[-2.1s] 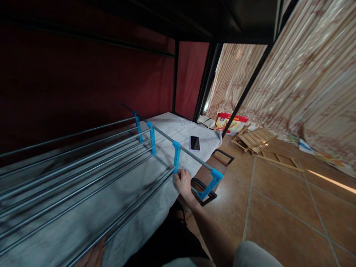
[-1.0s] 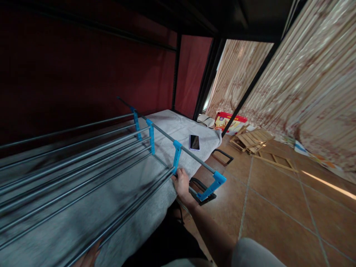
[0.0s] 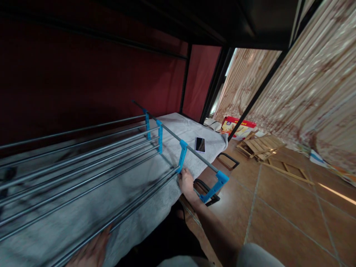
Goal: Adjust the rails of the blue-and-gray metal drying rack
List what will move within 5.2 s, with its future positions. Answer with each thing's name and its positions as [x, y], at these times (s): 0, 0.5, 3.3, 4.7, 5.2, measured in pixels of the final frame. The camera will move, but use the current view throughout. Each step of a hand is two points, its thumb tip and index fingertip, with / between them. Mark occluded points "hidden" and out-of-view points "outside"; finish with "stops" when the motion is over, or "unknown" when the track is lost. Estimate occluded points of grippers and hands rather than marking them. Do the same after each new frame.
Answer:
blue-and-gray metal drying rack: [108, 174] [100, 189] [106, 185] [96, 188] [96, 188]
gray metal rod: hidden hidden hidden [136, 229] [129, 228]
right hand: [181, 176]/[179, 175] [181, 176]/[179, 175] [155, 205]/[151, 200] [161, 182]/[159, 184] [163, 179]/[160, 182]

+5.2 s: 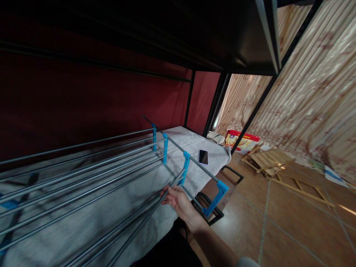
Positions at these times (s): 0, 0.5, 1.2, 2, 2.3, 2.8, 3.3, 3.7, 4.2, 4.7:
blue-and-gray metal drying rack: [108, 187] [108, 187] [108, 187] [109, 196] [109, 196] [105, 201] [102, 202] [103, 201] [106, 201] [108, 200]
gray metal rod: [135, 233] [97, 251] [106, 242] [118, 228] [107, 233] [107, 237] [106, 237] [106, 236] stops
right hand: [169, 188]/[165, 191] [163, 203]/[158, 202] [148, 208]/[141, 206] [151, 206]/[143, 205] [91, 258]/[75, 252] outside outside outside outside outside

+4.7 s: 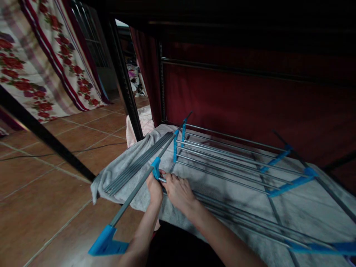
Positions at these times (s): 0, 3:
blue-and-gray metal drying rack: [219, 178] [213, 173]
gray metal rod: [217, 202] [208, 198]
left hand: [155, 171]/[161, 173] [178, 131]/[180, 133]
right hand: [164, 183]/[164, 178] [216, 150]/[216, 152]

